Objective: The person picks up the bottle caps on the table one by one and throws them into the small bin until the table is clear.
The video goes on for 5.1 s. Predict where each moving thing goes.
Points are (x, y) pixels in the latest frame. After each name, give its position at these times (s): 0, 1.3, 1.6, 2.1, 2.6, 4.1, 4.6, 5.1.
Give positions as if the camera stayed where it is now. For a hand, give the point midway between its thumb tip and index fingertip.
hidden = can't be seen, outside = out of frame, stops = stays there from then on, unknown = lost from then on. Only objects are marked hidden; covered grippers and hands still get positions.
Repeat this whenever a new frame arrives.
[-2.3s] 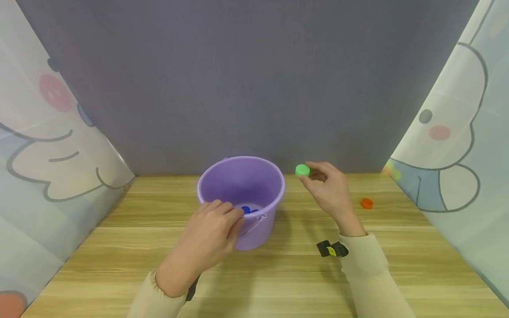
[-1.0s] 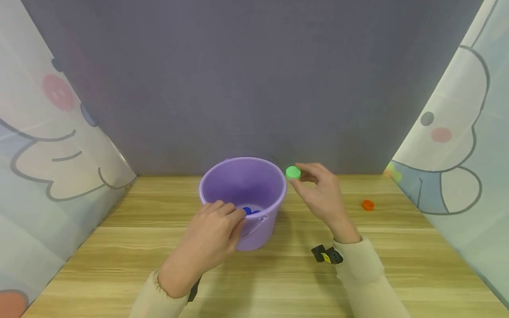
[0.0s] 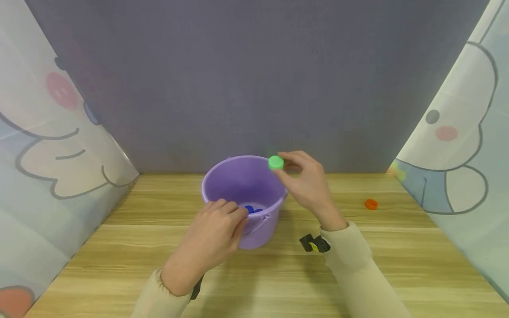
right hand: (275, 164) (266, 166) (274, 165) (287, 165) (299, 166) (342, 172) (351, 179) (360, 186)

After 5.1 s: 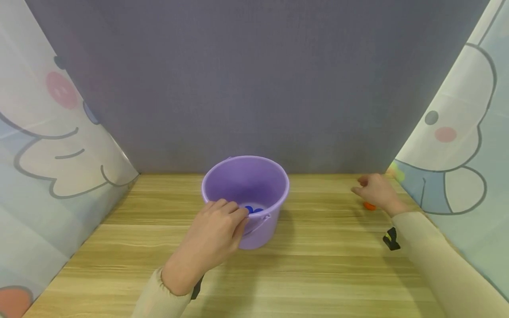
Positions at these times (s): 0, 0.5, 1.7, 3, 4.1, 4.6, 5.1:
orange bottle cap: (370, 206) (370, 206) (367, 202) (350, 196) (329, 194) (322, 192) (314, 192)
right hand: (360, 187) (370, 198) (374, 209) (352, 199) (331, 195) (323, 194) (315, 193)

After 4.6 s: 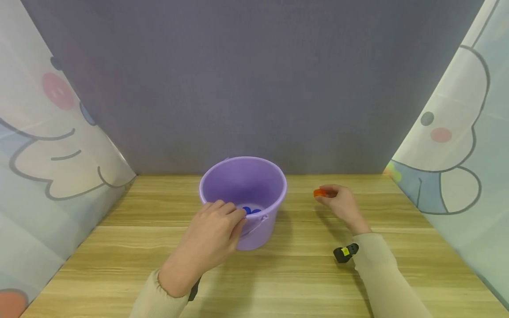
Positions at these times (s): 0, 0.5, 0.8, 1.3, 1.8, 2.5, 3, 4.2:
orange bottle cap: (320, 193) (312, 192) (309, 193) (307, 193) (305, 191) (306, 186) (308, 183) (310, 176)
right hand: (320, 194) (313, 194) (310, 194) (307, 194) (305, 193) (307, 187) (309, 185) (311, 177)

